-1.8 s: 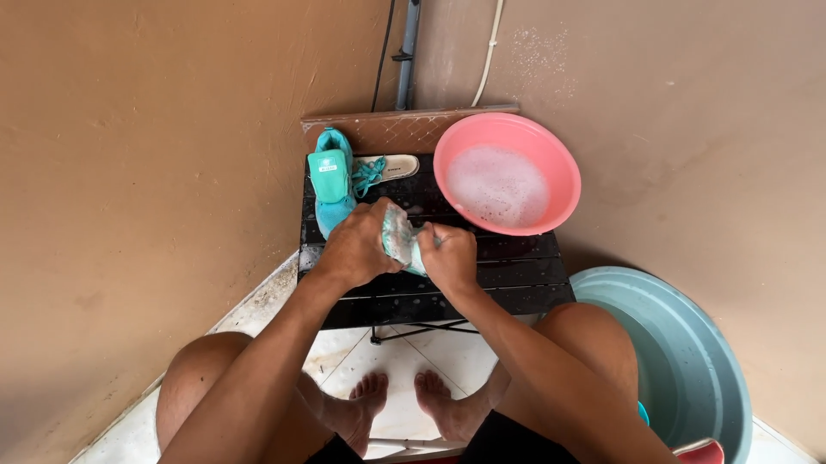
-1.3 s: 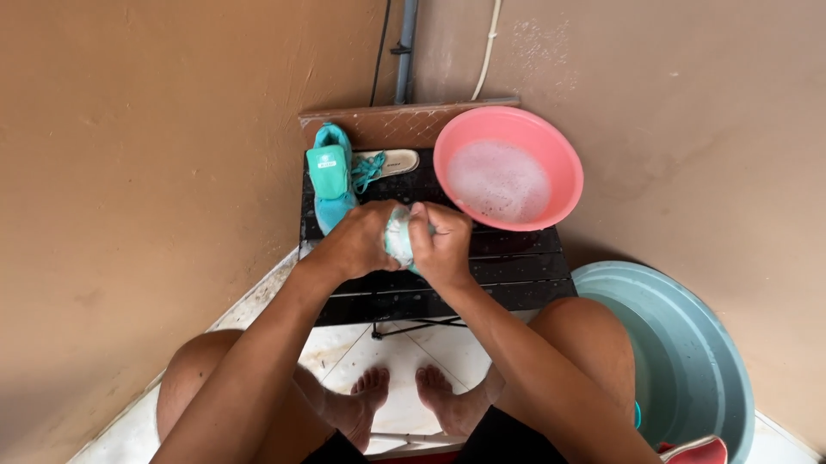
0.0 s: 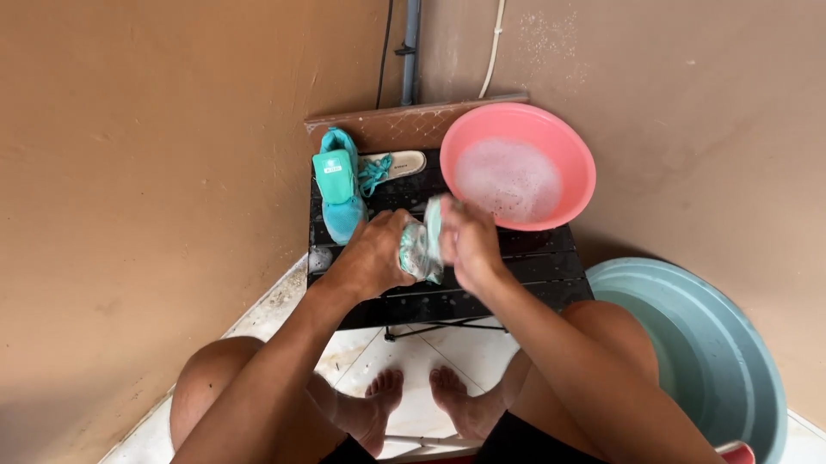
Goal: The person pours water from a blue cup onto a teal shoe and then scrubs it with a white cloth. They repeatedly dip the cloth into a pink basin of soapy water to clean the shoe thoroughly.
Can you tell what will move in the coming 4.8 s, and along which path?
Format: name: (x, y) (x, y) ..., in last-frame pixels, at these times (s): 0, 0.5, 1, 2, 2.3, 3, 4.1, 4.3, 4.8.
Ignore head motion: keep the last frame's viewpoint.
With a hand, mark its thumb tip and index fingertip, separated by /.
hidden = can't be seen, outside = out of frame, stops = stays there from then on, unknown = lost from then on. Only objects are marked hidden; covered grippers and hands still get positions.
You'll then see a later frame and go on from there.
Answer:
soapy teal shoe: (414, 251) (409, 242) (414, 243) (414, 241) (422, 251) (424, 240) (423, 241) (424, 240) (433, 260)
pale green scrub brush: (436, 229) (432, 251) (440, 242) (432, 251) (437, 246) (435, 248) (438, 241) (438, 241) (441, 231)
left hand: (413, 279)/(415, 228) (414, 272)/(411, 222) (420, 272)/(416, 221) (420, 273)/(415, 220) (423, 278)/(420, 225) (412, 255)/(413, 215) (421, 268)/(418, 216) (421, 268)/(420, 216) (427, 280)/(429, 225)
right hand: (448, 199)/(442, 211) (451, 217)/(447, 237) (463, 208)/(454, 225) (441, 228)/(436, 250) (455, 208)/(447, 230) (460, 213)/(448, 232) (464, 206)/(451, 222) (464, 205)/(448, 220) (470, 199)/(455, 213)

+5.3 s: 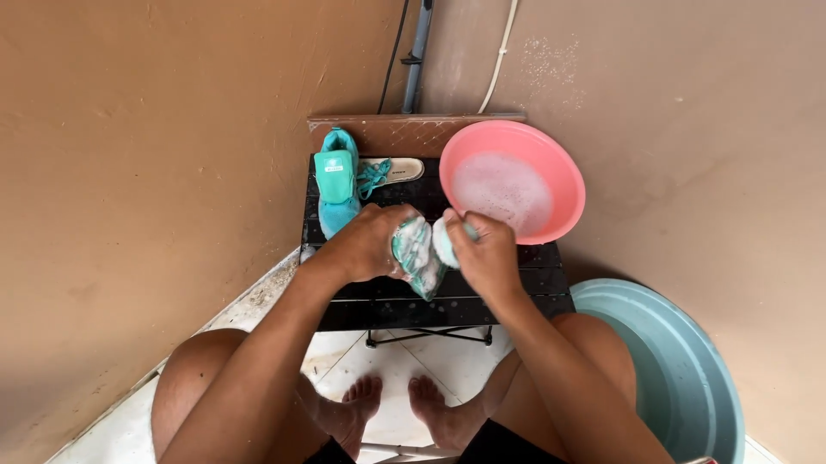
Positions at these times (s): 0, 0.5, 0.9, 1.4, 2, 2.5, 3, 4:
soapy teal shoe: (414, 255) (405, 273) (404, 277) (406, 270) (401, 250) (405, 262) (401, 250) (412, 259)
pale green scrub brush: (448, 241) (405, 234) (415, 260) (431, 256) (406, 264) (428, 263) (414, 276) (418, 276)
left hand: (400, 282)/(419, 225) (400, 285)/(402, 239) (403, 296)/(414, 238) (400, 297)/(412, 237) (398, 292)/(409, 237) (403, 290)/(407, 234) (392, 285)/(403, 234) (413, 280)/(425, 246)
right hand: (445, 216)/(454, 251) (415, 205)/(416, 238) (433, 238)/(433, 269) (452, 238)/(453, 270) (419, 239)/(422, 277) (451, 246)/(446, 279) (428, 254)/(429, 290) (416, 286)/(437, 296)

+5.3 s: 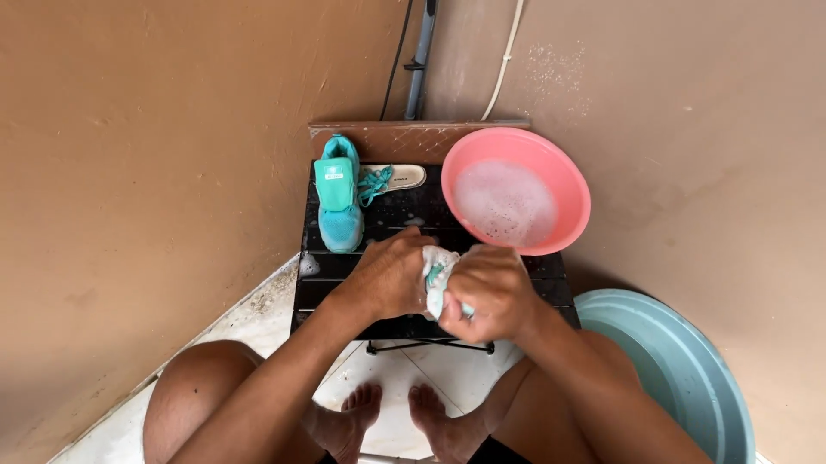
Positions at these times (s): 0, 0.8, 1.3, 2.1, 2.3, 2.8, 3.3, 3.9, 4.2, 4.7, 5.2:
soapy teal shoe: (434, 272) (449, 276) (404, 274) (396, 254) (407, 265) (403, 256) (417, 271) (412, 269) (403, 263) (411, 265) (419, 265)
pale green scrub brush: (444, 291) (474, 254) (429, 263) (418, 274) (436, 262) (417, 272) (441, 249) (432, 264) (426, 255) (434, 274) (440, 251)
left hand: (434, 314)/(434, 275) (453, 302)/(442, 256) (412, 304)/(409, 254) (415, 288)/(403, 246) (418, 296)/(407, 244) (420, 300)/(417, 246) (421, 305)/(420, 250) (416, 302)/(420, 240) (418, 296)/(409, 236) (424, 297)/(413, 240) (433, 288)/(425, 237)
right hand: (445, 287)/(468, 305) (483, 221)/(488, 254) (435, 243)/(444, 273) (417, 250)/(429, 285) (440, 234)/(446, 262) (422, 246)/(432, 279) (450, 228)/(457, 260) (433, 238)/(433, 267) (415, 242)/(429, 265) (443, 238)/(445, 259) (465, 219)/(454, 231)

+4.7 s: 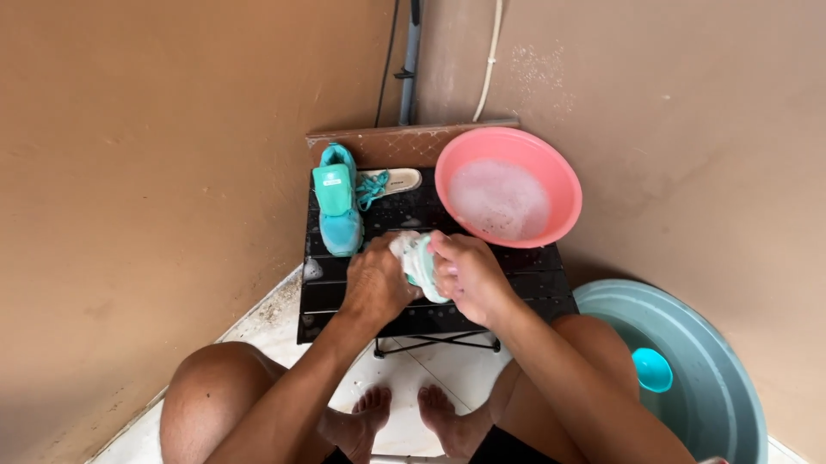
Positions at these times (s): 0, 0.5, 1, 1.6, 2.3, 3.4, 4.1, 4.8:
pale green scrub brush: (430, 268) (435, 246) (433, 234) (437, 235) (432, 248) (435, 252) (442, 257) (434, 286)
right hand: (436, 234)/(439, 253) (456, 214)/(446, 226) (452, 201)/(442, 214) (458, 203)/(446, 217) (454, 212)/(442, 229) (453, 236)/(442, 245) (463, 235)/(457, 253) (455, 259)/(447, 272)

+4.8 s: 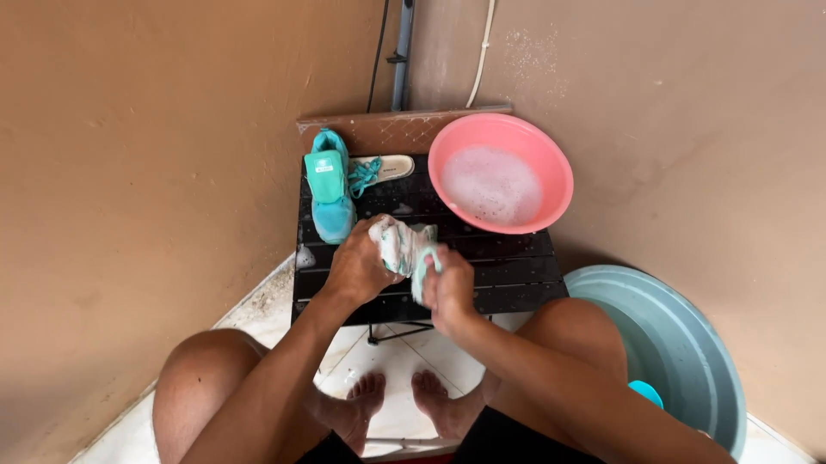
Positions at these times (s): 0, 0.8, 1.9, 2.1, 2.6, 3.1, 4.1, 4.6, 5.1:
soapy teal shoe: (398, 247) (393, 255) (400, 247) (405, 250) (402, 250) (389, 242) (405, 253) (397, 245) (414, 249)
pale green scrub brush: (426, 273) (408, 236) (423, 245) (426, 242) (423, 244) (415, 259) (434, 234) (420, 252) (428, 250)
left hand: (410, 276)/(395, 218) (396, 283)/(398, 228) (414, 277)/(399, 218) (415, 275)/(409, 230) (406, 282)/(406, 224) (399, 277)/(400, 225) (401, 239)/(396, 231) (407, 259)/(396, 223) (413, 273)/(415, 240)
right hand: (446, 246)/(439, 259) (411, 206)/(418, 246) (443, 223)/(430, 254) (444, 219)/(438, 254) (436, 216)/(440, 253) (432, 237)/(431, 268) (433, 213)/(444, 244) (413, 235)/(435, 253) (425, 253)/(437, 265)

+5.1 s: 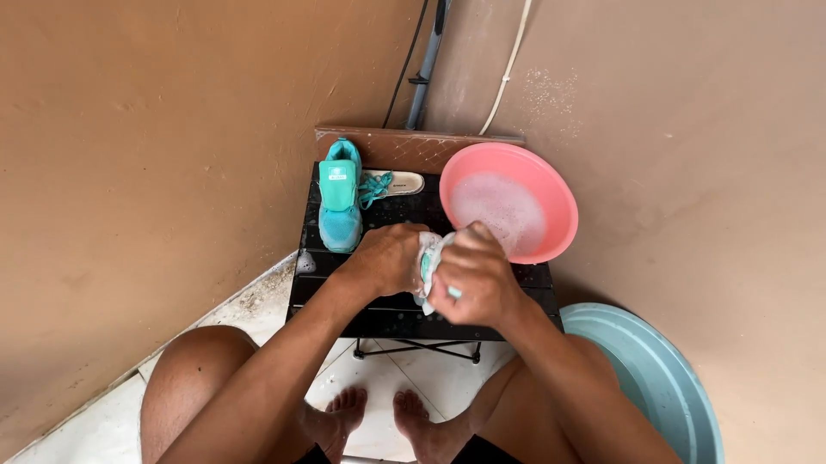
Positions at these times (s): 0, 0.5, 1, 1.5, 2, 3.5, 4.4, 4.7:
soapy teal shoe: (426, 268) (434, 278) (427, 284) (411, 282) (414, 281) (420, 265) (424, 262) (408, 254)
pale green scrub brush: (443, 271) (453, 252) (446, 262) (441, 275) (438, 263) (468, 244) (486, 224) (473, 212)
left hand: (422, 292)/(427, 259) (430, 297)/(428, 267) (422, 304)/(425, 275) (398, 303)/(420, 261) (400, 303)/(424, 259) (417, 292)/(423, 232) (428, 292)/(429, 240) (404, 283)/(408, 227)
right hand: (439, 273)/(450, 287) (445, 248)/(464, 268) (439, 256)/(453, 276) (451, 248)/(442, 266) (447, 236)/(445, 263) (460, 232)/(479, 245) (481, 222)/(489, 217) (463, 200)/(468, 206)

